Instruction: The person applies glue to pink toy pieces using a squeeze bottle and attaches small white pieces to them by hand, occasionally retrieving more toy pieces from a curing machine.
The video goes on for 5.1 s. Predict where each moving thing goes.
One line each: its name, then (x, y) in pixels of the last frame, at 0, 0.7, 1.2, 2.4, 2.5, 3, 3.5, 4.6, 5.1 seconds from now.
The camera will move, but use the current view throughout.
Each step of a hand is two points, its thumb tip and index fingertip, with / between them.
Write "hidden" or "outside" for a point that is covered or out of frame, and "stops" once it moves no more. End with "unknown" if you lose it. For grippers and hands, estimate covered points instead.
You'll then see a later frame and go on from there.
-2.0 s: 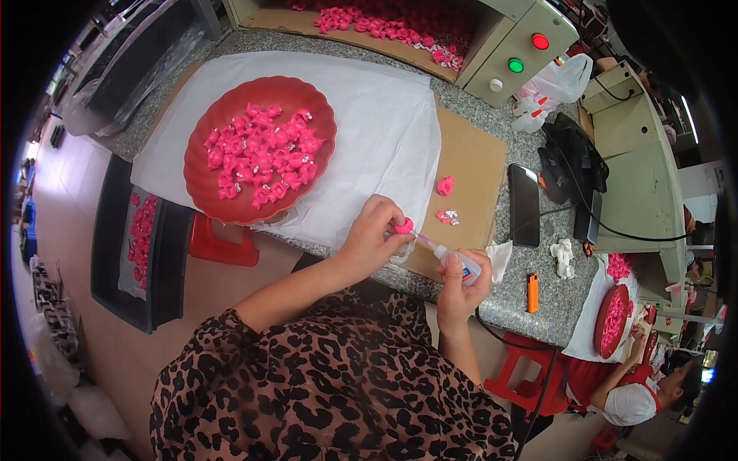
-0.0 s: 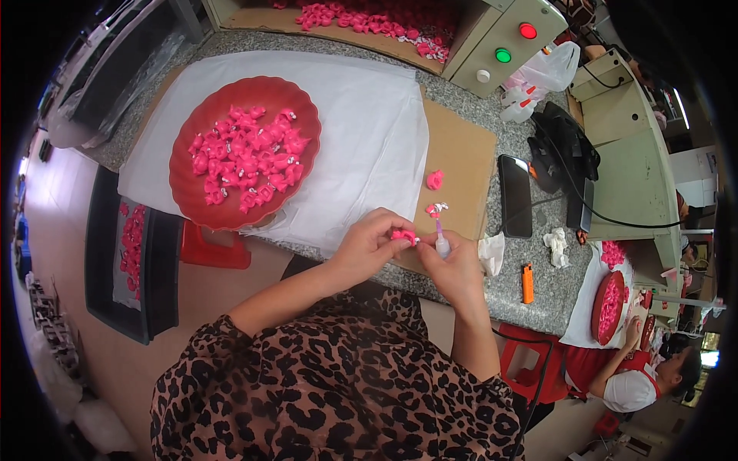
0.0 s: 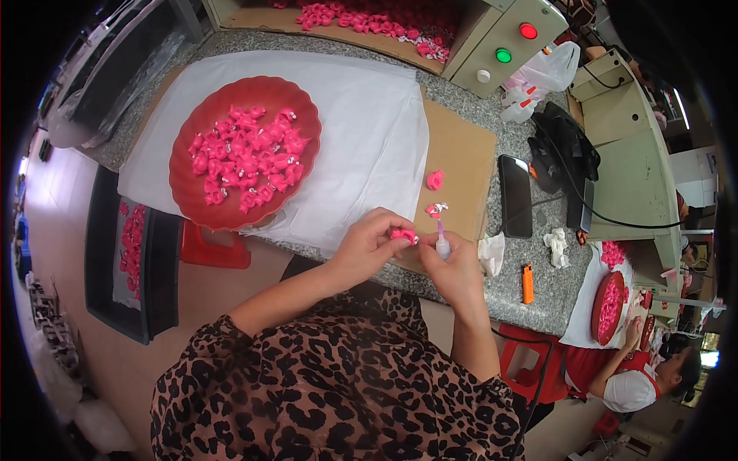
small glue squeeze bottle: (443, 247) (436, 258) (430, 262) (428, 263) (429, 264) (434, 267) (440, 265) (467, 241) (462, 258)
pink toy piece: (402, 235) (408, 236) (409, 236) (412, 235) (413, 235) (412, 237) (294, 157) hidden hidden
pink toy piece: (435, 180) (435, 180) (435, 180) (435, 180) (435, 180) (435, 180) (435, 180) (394, 213) (399, 221)
left hand: (409, 244)/(414, 234) (409, 243)/(420, 230) (416, 244)/(427, 246) unknown
right hand: (424, 248)/(424, 248) (428, 239)/(418, 235) (422, 240)/(412, 243) (430, 238)/(417, 245) (431, 238)/(418, 245) (433, 240)/(426, 249) (449, 242)/(436, 245) (466, 247)/(472, 234) (453, 256)/(464, 250)

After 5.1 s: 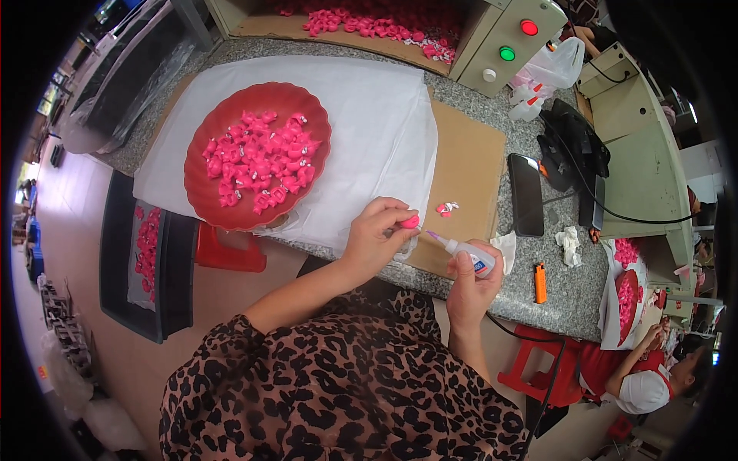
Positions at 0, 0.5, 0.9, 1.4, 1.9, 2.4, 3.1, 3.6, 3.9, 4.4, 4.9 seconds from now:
small glue squeeze bottle: (472, 257) (464, 259) (464, 260) (468, 256) (480, 247) (475, 243) (474, 250) (472, 251) (471, 252) (474, 247) (475, 240)
right hand: (463, 255)/(474, 249) (457, 257)/(469, 253) (456, 257)/(469, 253) (462, 253)/(470, 251) (476, 246)/(483, 242) (468, 242)/(477, 237) (464, 249)/(477, 244) (463, 249)/(474, 246) (464, 248)/(473, 248) (468, 251)/(474, 244) (477, 242)/(483, 225)

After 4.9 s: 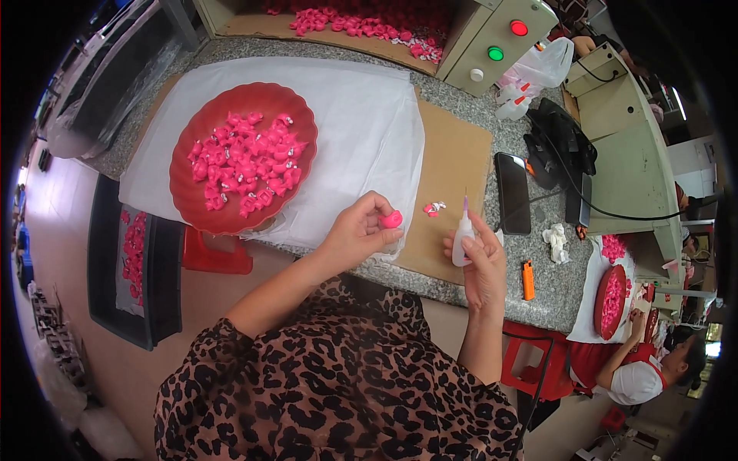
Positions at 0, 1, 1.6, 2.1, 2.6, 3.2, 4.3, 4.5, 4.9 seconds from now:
small glue squeeze bottle: (464, 240) (467, 211) (442, 243) (440, 246) (425, 260) (422, 263) (424, 258) (425, 260) (427, 269)
pink toy piece: (391, 220) (407, 232) (402, 235) (403, 231) (407, 236) (405, 233) (407, 227) (394, 222) (390, 227)
small white toy part: (441, 205) (439, 205) (414, 241) (411, 233) (411, 238) hidden hidden hidden hidden
left hand: (401, 235)/(391, 221) (404, 236)/(408, 231) (406, 240)/(413, 230) (402, 231)/(411, 224) (409, 232)/(421, 241) (413, 241)/(420, 248) (418, 228)/(425, 240) (389, 197)/(410, 230) (387, 199)/(400, 238)
right hand: (466, 242)/(471, 224) (445, 205)/(446, 211) (420, 246)/(422, 249) (424, 231)/(417, 232) (420, 234)/(409, 236) (423, 239)/(410, 245) (428, 230)/(416, 240) (433, 227)/(411, 233) (426, 242)/(407, 243)

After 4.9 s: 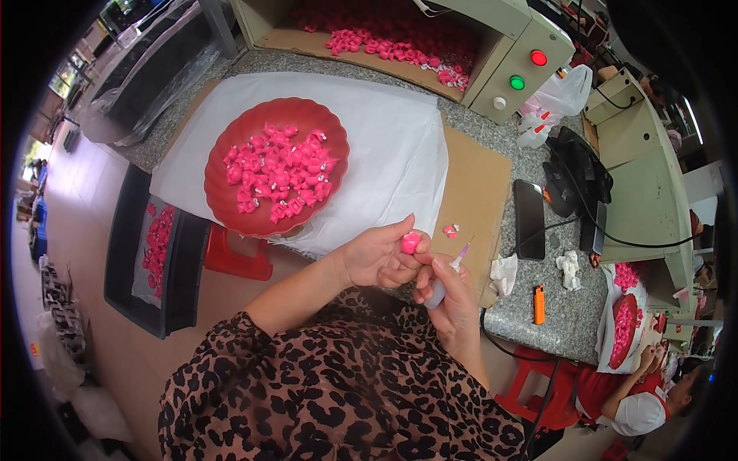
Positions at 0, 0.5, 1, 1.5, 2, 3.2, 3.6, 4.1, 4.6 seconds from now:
small glue squeeze bottle: (442, 285) (454, 280) (484, 265) (483, 269) (485, 272) (482, 264) (480, 257) (482, 255) (493, 262)
pink toy piece: hidden hidden hidden hidden hidden (431, 172) (429, 221) (437, 211) (439, 236)
left hand: (410, 216)/(418, 254) (413, 217)/(412, 244) (328, 103)/(328, 101) (388, 27)/(379, 24) (383, 21)/(382, 15) (422, 179)/(432, 168) (422, 227)/(434, 211) (431, 219)/(435, 210) (433, 248)/(438, 240)
right hand: (443, 259)/(425, 259) (453, 257)/(437, 254) (487, 243)/(477, 243) (478, 257)/(471, 255) (482, 261)/(472, 261) (482, 247)/(476, 249) (483, 236)/(475, 238) (483, 254)/(483, 244) (507, 265)/(500, 254)

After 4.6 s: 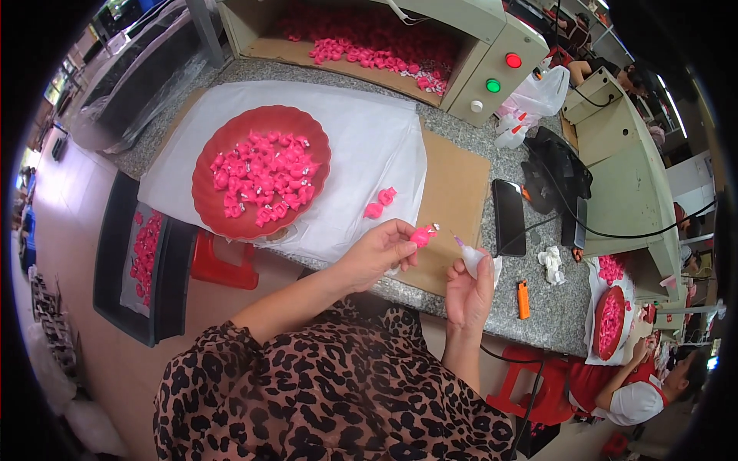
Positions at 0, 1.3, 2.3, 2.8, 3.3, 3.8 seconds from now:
small glue squeeze bottle: (474, 260) (456, 276) (460, 273) (467, 267) (462, 265) (462, 264)
pink toy piece: (420, 236) (406, 240) (406, 240) (405, 241) (406, 247) hidden
right hand: (488, 262)/(481, 252) (450, 273)/(459, 267) (454, 271)/(463, 266) (467, 263)/(472, 259) (456, 259)/(463, 257) (457, 259)/(463, 257)

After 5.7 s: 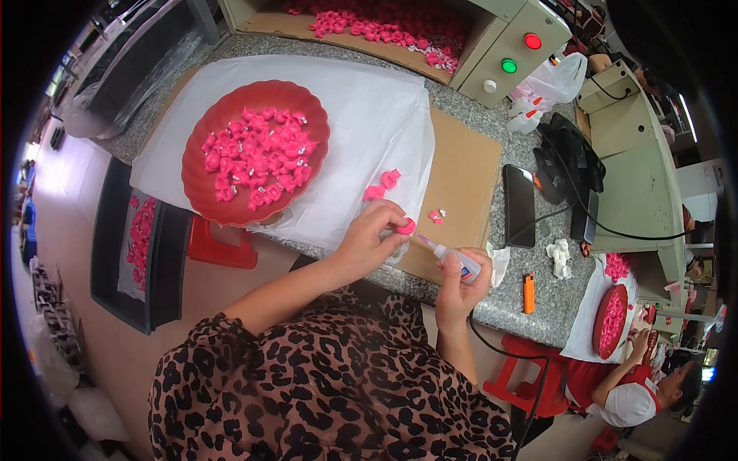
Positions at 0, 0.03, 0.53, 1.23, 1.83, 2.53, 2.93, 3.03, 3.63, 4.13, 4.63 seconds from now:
small glue squeeze bottle: (459, 263) (459, 263) (469, 246) (471, 231) (444, 257) (433, 262) (430, 261) (434, 262) (429, 263) (427, 266) hidden
pink toy piece: (405, 227) (405, 227) (403, 228) (404, 224) (408, 227) (407, 232) (408, 232) (410, 231) (411, 229) (416, 233) (419, 235)
small white toy part: (442, 212) (442, 212) (442, 212) (442, 213) (425, 230) (415, 238) (414, 234) (418, 236) (420, 230) hidden hidden
left hand: (407, 237)/(405, 226) (407, 237)/(404, 226) (407, 241)/(401, 229) (409, 239)/(405, 221) (409, 232)/(417, 220) (409, 238)/(415, 226) (409, 235)/(415, 227) (411, 235)/(417, 227) (419, 238)/(431, 236) (420, 241)/(431, 243) (423, 239)/(430, 245)
right hand: (452, 259)/(463, 255) (453, 259)/(463, 255) (468, 251)/(469, 237) (453, 224)/(457, 222) (437, 234)/(434, 232) (427, 240)/(423, 239) (425, 235)/(417, 235) (430, 235)/(420, 235) stops

